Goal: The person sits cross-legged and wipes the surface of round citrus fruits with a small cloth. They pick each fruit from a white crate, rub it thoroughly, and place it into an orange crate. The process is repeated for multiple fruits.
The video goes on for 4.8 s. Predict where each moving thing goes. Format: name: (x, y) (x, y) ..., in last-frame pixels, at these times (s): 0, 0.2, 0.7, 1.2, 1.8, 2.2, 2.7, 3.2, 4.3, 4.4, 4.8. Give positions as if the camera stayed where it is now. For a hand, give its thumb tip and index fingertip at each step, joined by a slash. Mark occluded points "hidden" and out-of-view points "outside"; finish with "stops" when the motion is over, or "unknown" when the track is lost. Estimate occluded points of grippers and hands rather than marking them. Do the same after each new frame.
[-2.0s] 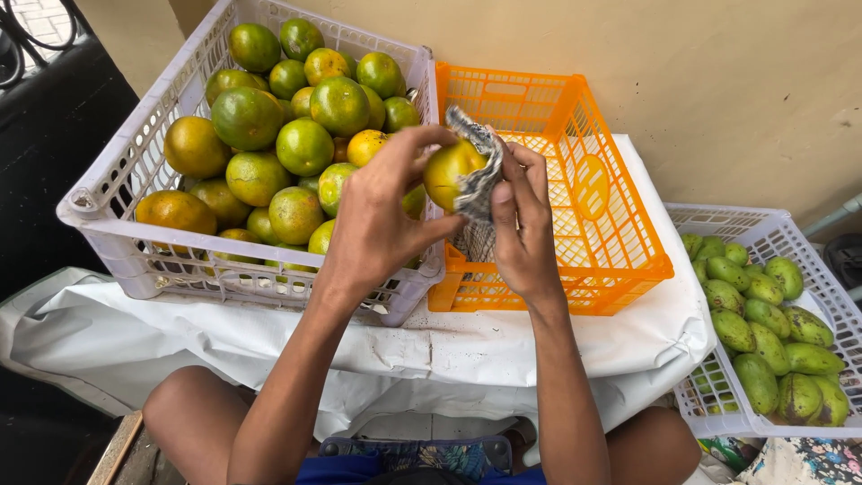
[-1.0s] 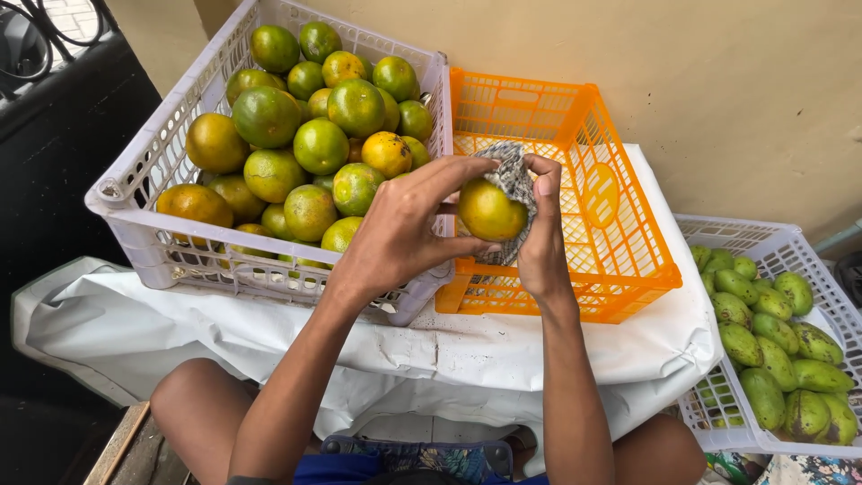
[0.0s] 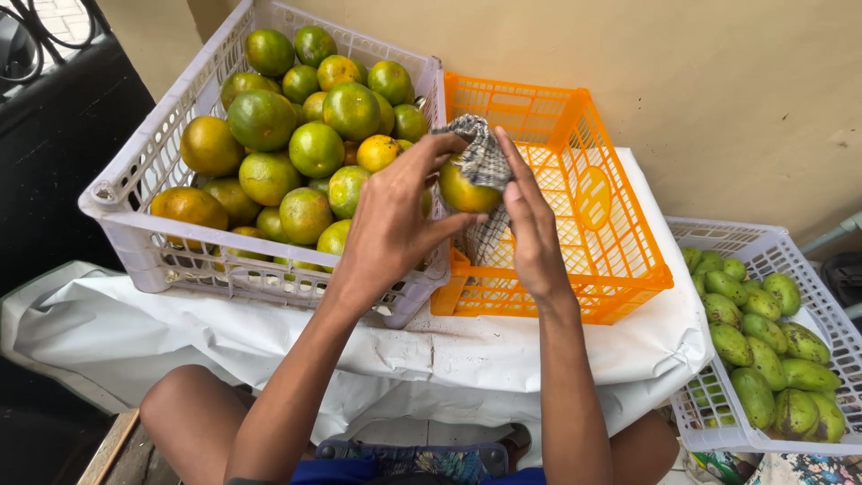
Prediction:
yellow-green citrus fruit: (470, 183) (449, 157) (478, 196) (488, 201) (467, 192) (479, 201) (475, 178) (483, 191) (466, 153) (466, 159) (466, 183)
small checkered cloth: (483, 162) (468, 159) (490, 172) (510, 166) (483, 184) (504, 183) (515, 184) (505, 179) (486, 177) (490, 175) (481, 170)
left hand: (488, 219)/(465, 144) (458, 203)/(445, 127) (474, 230)/(484, 154) (469, 238)/(496, 171) (465, 220)/(483, 149) (465, 239)/(488, 162) (484, 224)/(483, 133) (489, 233)/(484, 147) (479, 209)/(465, 124) (478, 216)/(470, 129) (463, 219)/(474, 136)
right hand: (511, 186)/(501, 133) (490, 202)/(479, 147) (526, 184)/(517, 143) (516, 178)/(487, 145) (500, 186)/(492, 147) (524, 186)/(500, 162) (525, 186)/(523, 180) (541, 176)/(530, 171) (527, 187)/(510, 182) (518, 188)/(519, 176) (525, 180)/(518, 152)

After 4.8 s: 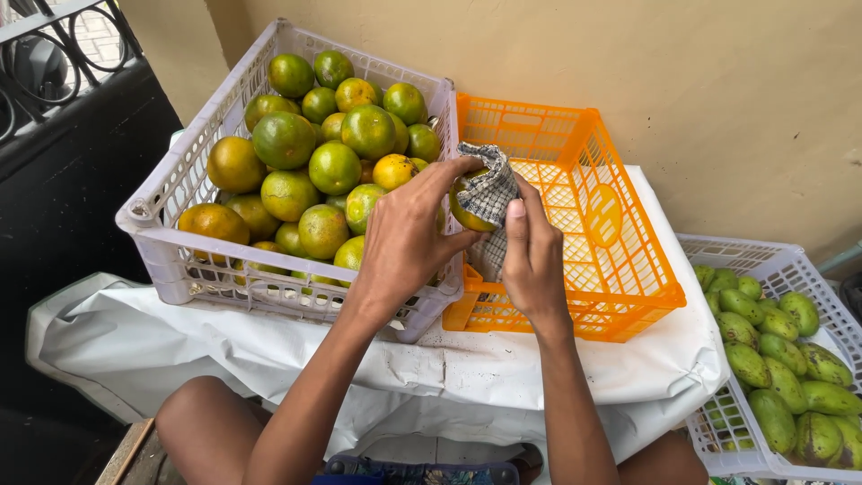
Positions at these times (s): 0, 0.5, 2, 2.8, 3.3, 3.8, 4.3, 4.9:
yellow-green citrus fruit: (475, 203) (494, 226) (493, 209) (473, 164) (471, 165) (511, 230) (490, 207) (498, 209)
small checkered cloth: (490, 191) (504, 194) (529, 197) (480, 202) (471, 203) (544, 196) (509, 204) (514, 189)
left hand: (473, 238)/(483, 159) (484, 262)/(497, 188) (494, 244)/(495, 163) (465, 209)/(473, 126) (477, 217)/(467, 139) (510, 277)/(515, 189) (470, 244)/(499, 173) (475, 243)/(500, 173)
right hand: (533, 201)/(525, 173) (531, 206)/(515, 175) (522, 209)/(501, 169) (504, 238)/(500, 168) (505, 229)/(495, 169) (530, 215)/(516, 175) (529, 210)/(524, 160) (535, 197)/(512, 159)

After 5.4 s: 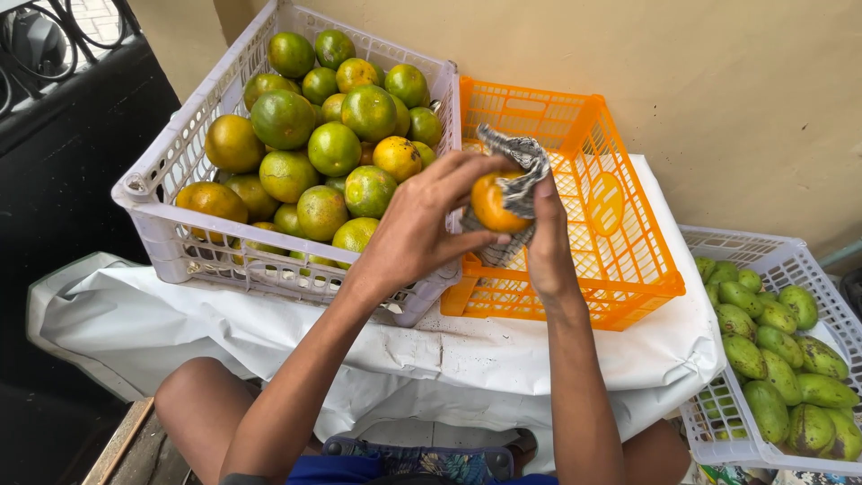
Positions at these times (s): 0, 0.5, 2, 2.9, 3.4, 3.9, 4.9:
yellow-green citrus fruit: (500, 202) (507, 210) (483, 180) (469, 166) (502, 207) (507, 211) hidden
small checkered cloth: (520, 175) (516, 177) (502, 181) (484, 174) (518, 171) (520, 186) (487, 177)
left hand: (495, 238)/(511, 159) (493, 241)/(516, 185) (476, 217)/(486, 140) (477, 203)/(472, 133) (503, 248)/(517, 171) (497, 241)/(522, 180) (482, 193)/(473, 117)
right hand: (542, 191)/(523, 153) (547, 183)/(517, 164) (527, 199)/(516, 152) (504, 215)/(507, 148) (549, 177)/(503, 168) (546, 184)/(509, 175) (517, 216)/(512, 161)

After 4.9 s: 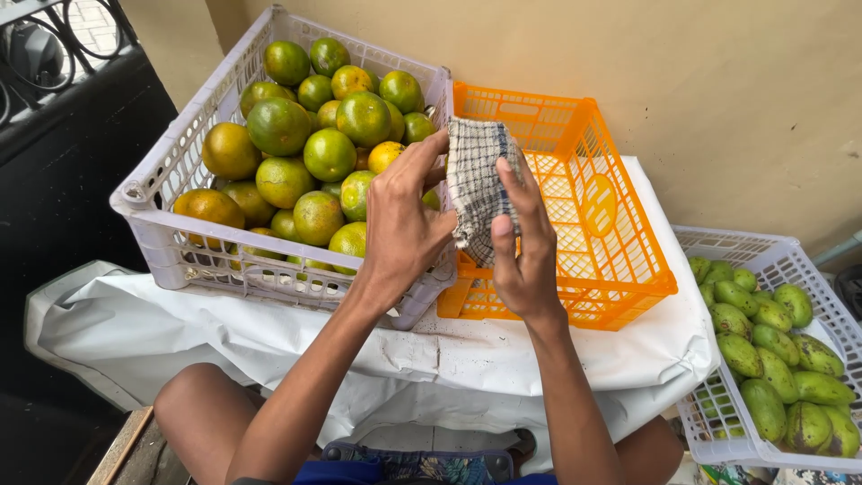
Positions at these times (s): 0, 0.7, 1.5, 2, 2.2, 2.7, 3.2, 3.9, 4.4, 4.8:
yellow-green citrus fruit: hidden (504, 201) (494, 193) (506, 221) (496, 189) (505, 236) (467, 167) (491, 180) (471, 166) (469, 160)
small checkered cloth: (478, 182) (520, 171) (535, 189) (507, 167) (523, 166) (500, 187) (484, 176) (524, 157) (504, 174) (502, 182)
left hand: (474, 197)/(463, 123) (513, 234)/(512, 157) (503, 234)/(491, 164) (499, 262)/(519, 182) (497, 231)/(497, 151) (487, 269)/(512, 202) (478, 203)/(469, 124) (509, 222)/(481, 149) (493, 201)/(458, 138) (480, 195)/(458, 127)
right hand: (508, 219)/(502, 165) (549, 193)/(508, 169) (535, 195)/(515, 151) (545, 188)/(504, 178) (533, 196)/(512, 160) (528, 193)/(508, 179) (515, 216)/(512, 148) (567, 191)/(508, 172) (541, 215)/(506, 190) (501, 241)/(486, 196)

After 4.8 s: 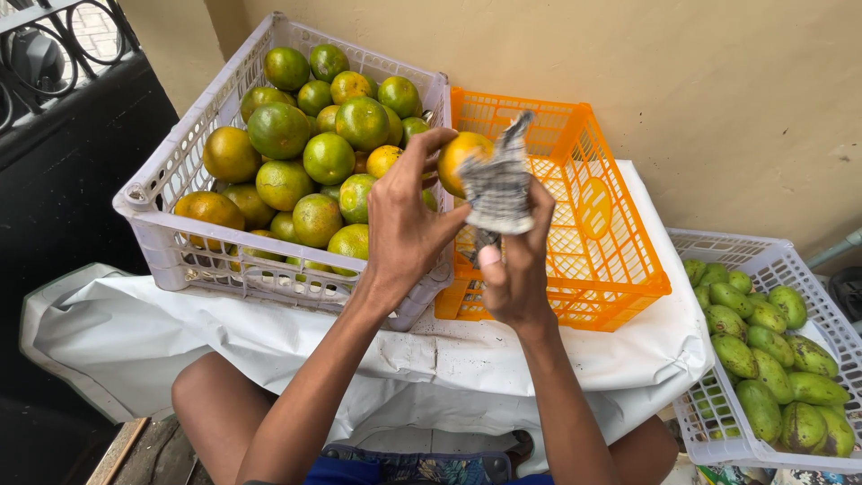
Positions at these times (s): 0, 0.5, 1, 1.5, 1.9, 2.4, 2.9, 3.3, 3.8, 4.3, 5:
yellow-green citrus fruit: (466, 164) (499, 214) (470, 210) (471, 170) (488, 195) (495, 213) (495, 197) (494, 192) (492, 186) (496, 223) (502, 223)
small checkered cloth: (498, 186) (505, 176) (476, 173) (493, 178) (505, 172) (505, 183) (507, 171) (488, 181) (511, 168) (495, 187) (490, 179)
left hand: (477, 199)/(455, 132) (494, 243)/(497, 170) (488, 222)/(467, 156) (499, 206)/(466, 118) (506, 233)/(481, 154) (494, 247)/(494, 169) (512, 232)/(500, 150) (498, 220)/(477, 154) (513, 221)/(491, 138) (496, 255)/(492, 186) (492, 226)/(488, 154)
right hand: (497, 243)/(483, 200) (540, 214)/(514, 153) (482, 239)/(473, 166) (507, 233)/(508, 151) (542, 215)/(514, 161) (539, 220)/(515, 159) (532, 230)/(526, 158) (491, 251)/(495, 165) (525, 217)/(515, 155) (535, 220)/(508, 160) (499, 240)/(497, 163)

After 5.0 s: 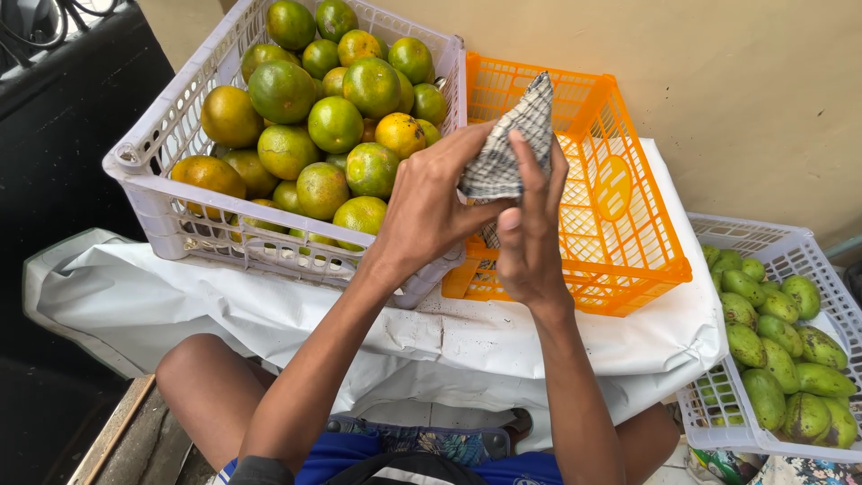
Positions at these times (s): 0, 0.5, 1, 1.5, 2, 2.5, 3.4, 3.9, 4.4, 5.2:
yellow-green citrus fruit: (517, 198) (521, 198) (526, 199) (494, 157) (503, 164) (474, 144) (505, 175) (521, 190) (497, 184) (476, 143)
small checkered cloth: (509, 148) (533, 151) (535, 148) (511, 138) (531, 131) (497, 140) (504, 140) (526, 146) (509, 144) (497, 146)
left hand: (507, 201)/(508, 120) (516, 237)/(540, 160) (511, 233)/(540, 163) (512, 194)/(490, 117) (519, 203)/(507, 121) (511, 194)/(482, 122) (523, 194)/(490, 116) (515, 228)/(527, 146) (505, 202)/(497, 133) (506, 187)/(480, 103)
right hand: (517, 215)/(517, 130) (561, 180)/(520, 164) (571, 172)/(531, 172) (516, 204)/(534, 133) (539, 193)/(537, 128) (505, 220)/(515, 127) (473, 239)/(497, 144) (575, 192)/(540, 137) (482, 230)/(520, 131) (476, 251)/(500, 142)

